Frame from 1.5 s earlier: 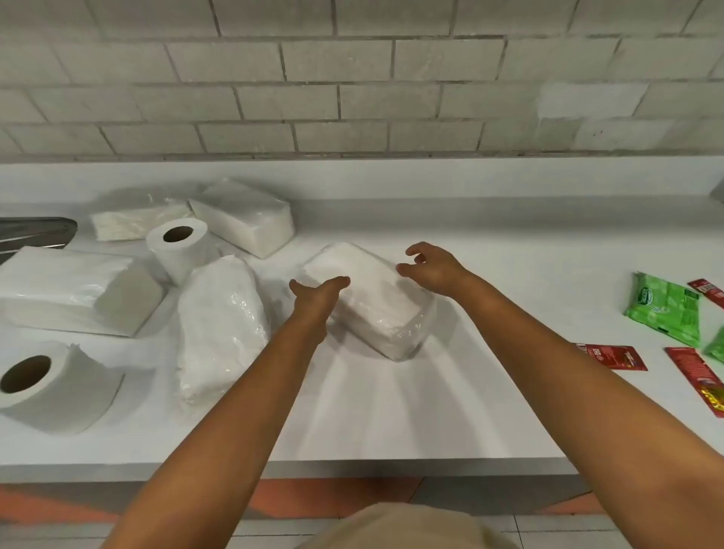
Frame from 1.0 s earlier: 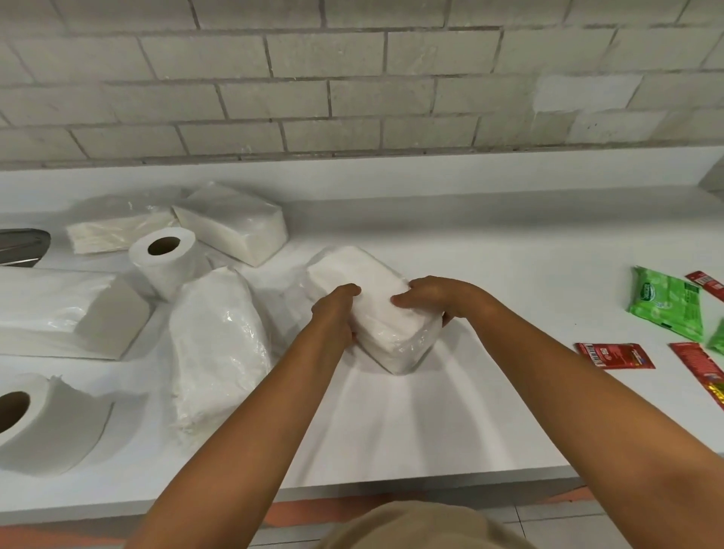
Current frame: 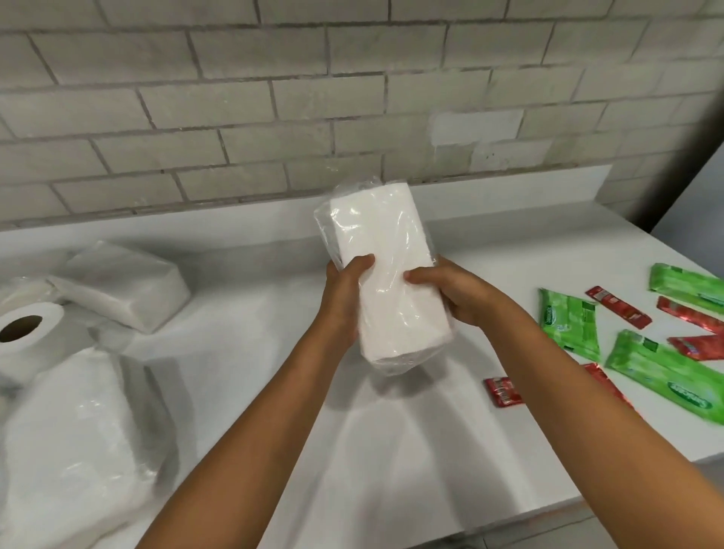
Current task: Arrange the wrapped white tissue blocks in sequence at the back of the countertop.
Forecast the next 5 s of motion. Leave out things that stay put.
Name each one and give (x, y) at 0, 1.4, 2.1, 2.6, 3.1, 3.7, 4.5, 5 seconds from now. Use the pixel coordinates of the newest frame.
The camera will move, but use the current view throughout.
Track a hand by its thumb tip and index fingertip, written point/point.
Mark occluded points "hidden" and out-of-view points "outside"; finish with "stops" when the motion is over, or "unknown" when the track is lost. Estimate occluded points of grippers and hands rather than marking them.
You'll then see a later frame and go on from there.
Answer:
wrapped white tissue block: (387, 274) (605, 224) (602, 239) (600, 235) (599, 228) stops
loosely wrapped white tissue block: (85, 447) (85, 447) (85, 447) (85, 447) (85, 447) (85, 447) (85, 447) (105, 437)
left hand: (381, 259)/(371, 250) (614, 221)/(594, 224) (604, 235)/(594, 234) (601, 228)/(590, 230) (549, 189)/(541, 184) (340, 221)/(337, 218) (51, 388)/outside (84, 391)/(62, 400)
right hand: (408, 278)/(396, 262) (620, 221)/(613, 226) (619, 229)/(623, 230) (624, 216)/(626, 223) (576, 168)/(575, 165) (380, 214)/(375, 212) (104, 385)/(154, 358) (116, 430)/(139, 410)

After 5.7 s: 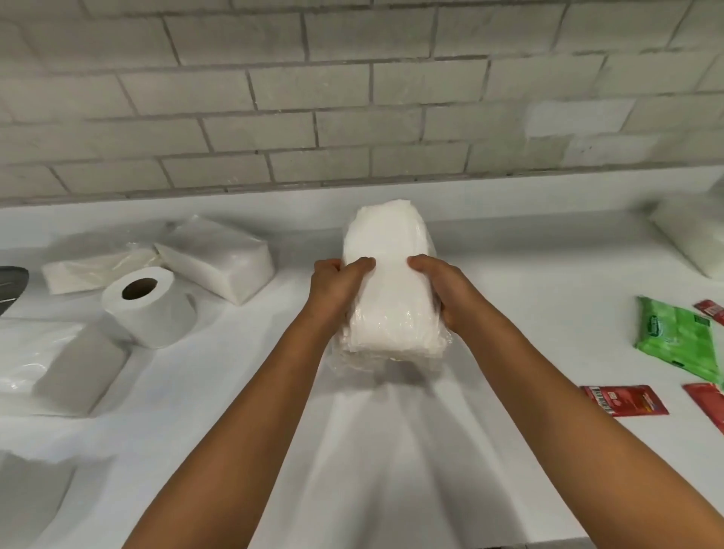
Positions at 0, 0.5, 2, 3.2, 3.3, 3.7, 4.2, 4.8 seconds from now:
loosely wrapped white tissue block: (390, 281) (531, 240) (645, 251) (645, 238) stops
left hand: (369, 260)/(356, 267) (531, 242)/(497, 216) (678, 248)/(624, 239) (556, 217)/(534, 209) (516, 224)/(497, 217) (350, 246)/(341, 239) (242, 257)/(232, 250) (215, 250)/(181, 262)
right hand: (406, 263)/(400, 267) (564, 220)/(553, 223) outside/(723, 235) (564, 241)/(556, 232) (528, 248)/(521, 239) (398, 261)/(389, 254) (304, 263)/(297, 257) (259, 241)/(271, 232)

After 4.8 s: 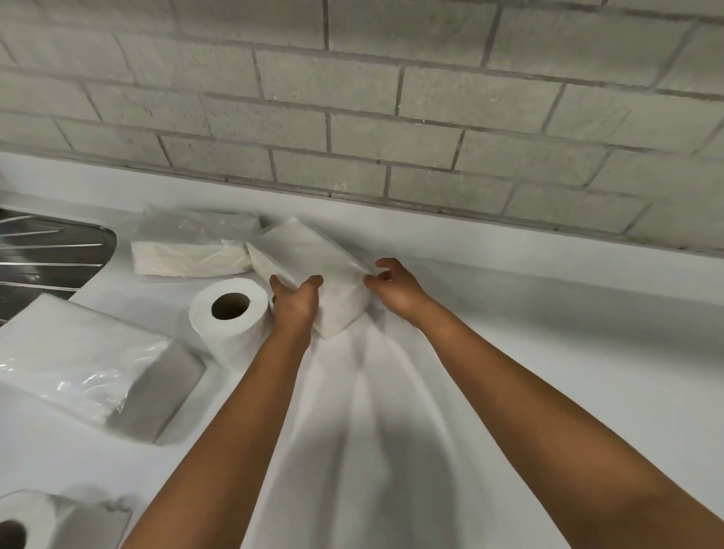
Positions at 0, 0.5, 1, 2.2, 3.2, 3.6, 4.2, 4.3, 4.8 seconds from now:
wrapped white tissue block: (312, 272) (313, 276) (362, 269) outside outside outside outside outside outside
left hand: (313, 274)/(271, 275) (317, 277)/(290, 291) (362, 285)/(347, 275) outside outside outside outside outside outside
right hand: (364, 274)/(374, 261) (355, 292)/(351, 283) (402, 295)/(416, 293) outside outside outside outside outside outside

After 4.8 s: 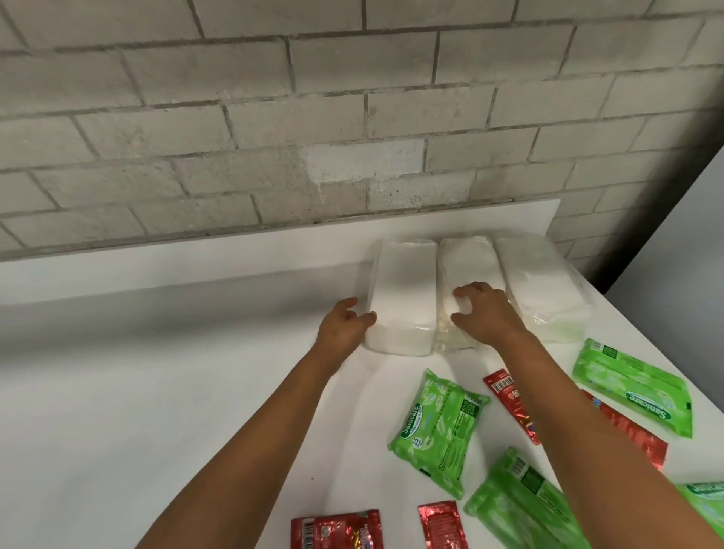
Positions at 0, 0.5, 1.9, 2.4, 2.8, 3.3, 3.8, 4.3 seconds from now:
left hand: (373, 313)/(358, 300) (263, 328)/(263, 312) outside outside outside outside outside outside
right hand: (455, 312)/(457, 289) (308, 314)/(306, 298) outside outside outside outside outside outside

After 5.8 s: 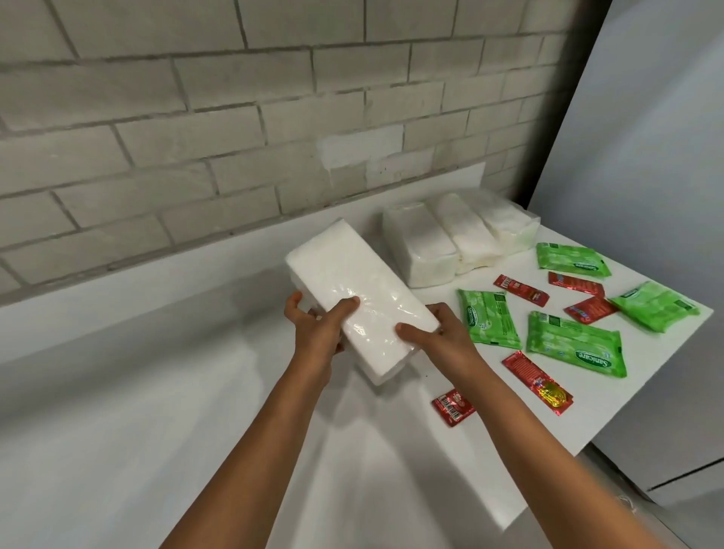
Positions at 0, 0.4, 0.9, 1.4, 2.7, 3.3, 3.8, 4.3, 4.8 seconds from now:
wrapped white tissue block: (360, 300) (372, 275) (374, 280) (368, 267) (380, 253) stops
left hand: (353, 300)/(303, 289) (366, 268)/(333, 272) (369, 259)/(361, 260) (368, 243)/(366, 241) (229, 348)/(225, 337) (164, 461)/(157, 439) (3, 503)/(8, 473) outside outside
right hand: (395, 328)/(412, 313) (413, 276)/(416, 265) (429, 258)/(420, 245) (431, 263)/(421, 252) (275, 351)/(266, 339) (241, 443)/(228, 433) (116, 476)/(97, 467) outside outside

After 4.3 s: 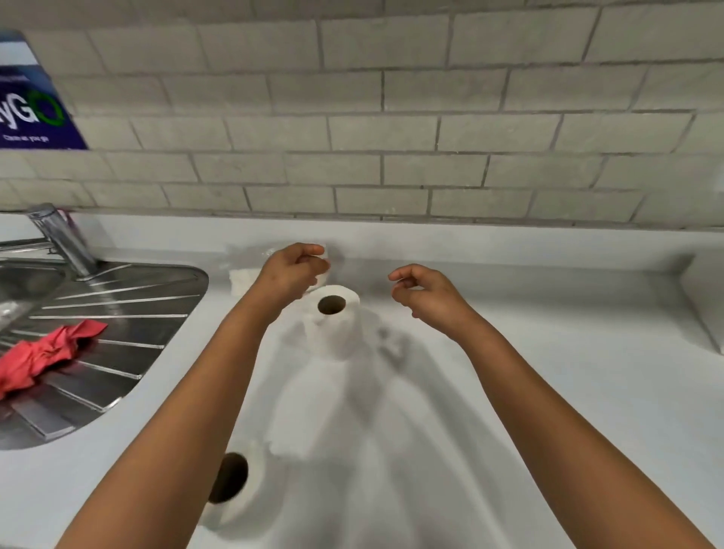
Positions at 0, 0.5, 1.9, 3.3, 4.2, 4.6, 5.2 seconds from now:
white tissue block in loose clear wrap: (251, 272) (251, 272) (306, 237) (638, 283) outside outside outside
left hand: (320, 259)/(321, 248) (241, 241)/(242, 236) (269, 229)/(263, 217) (563, 235)/(552, 247) outside outside outside
right hand: (391, 290)/(385, 279) (337, 259)/(334, 253) (339, 224)/(336, 227) outside/(696, 280) outside outside outside

